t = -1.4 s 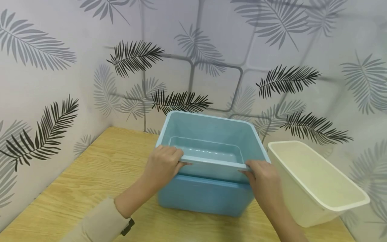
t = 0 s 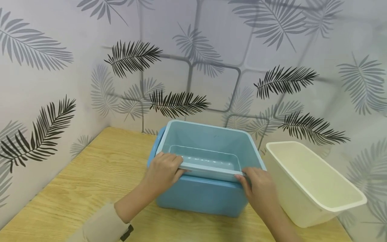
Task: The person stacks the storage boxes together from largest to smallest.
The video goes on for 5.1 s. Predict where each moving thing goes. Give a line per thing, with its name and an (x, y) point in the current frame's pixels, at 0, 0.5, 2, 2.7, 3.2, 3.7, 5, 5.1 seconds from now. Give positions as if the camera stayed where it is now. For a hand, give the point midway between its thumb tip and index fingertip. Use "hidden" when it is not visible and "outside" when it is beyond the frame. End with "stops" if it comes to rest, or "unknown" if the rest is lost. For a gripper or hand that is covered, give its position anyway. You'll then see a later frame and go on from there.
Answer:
left hand: (185, 165) (187, 171) (213, 170) (251, 182) (274, 191) (292, 204) (281, 192) (280, 191)
right hand: (237, 170) (235, 175) (253, 171) (284, 185) (292, 189) (297, 191) (289, 184) (289, 184)

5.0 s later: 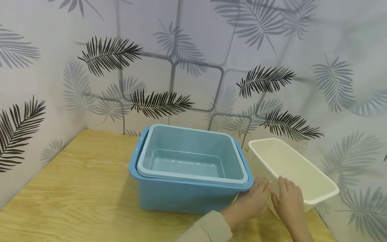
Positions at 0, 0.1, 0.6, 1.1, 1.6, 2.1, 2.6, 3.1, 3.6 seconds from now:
cream white storage box: (291, 174) (290, 174) (287, 174) (286, 175) (284, 176) (284, 178) stops
left hand: (264, 189) (263, 188) (266, 188) (267, 186) (265, 184) (268, 184) (266, 183) (272, 188) (261, 187)
right hand: (271, 181) (270, 181) (273, 182) (276, 184) (280, 188) (288, 192) (294, 192) (301, 192) (294, 191)

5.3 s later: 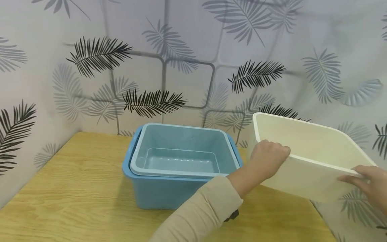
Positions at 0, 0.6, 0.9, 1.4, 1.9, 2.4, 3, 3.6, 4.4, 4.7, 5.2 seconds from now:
cream white storage box: (308, 156) (310, 146) (303, 141) (288, 139) (272, 135) (253, 130) (231, 126) (208, 124) (194, 130) (191, 134) (189, 137)
left hand: (273, 154) (276, 142) (269, 138) (253, 136) (238, 133) (220, 131) (201, 127) (181, 124) (167, 134) (165, 139) (164, 144)

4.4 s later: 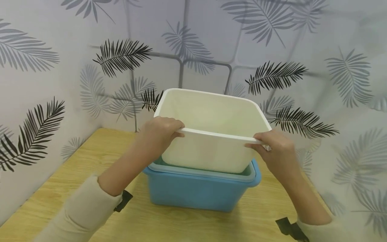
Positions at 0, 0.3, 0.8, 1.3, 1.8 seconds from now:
cream white storage box: (212, 130) (209, 133) (206, 137) (205, 140) hidden
left hand: (185, 132) (183, 137) (181, 142) (181, 148) unknown
right hand: (247, 141) (244, 145) (240, 150) (237, 155) unknown

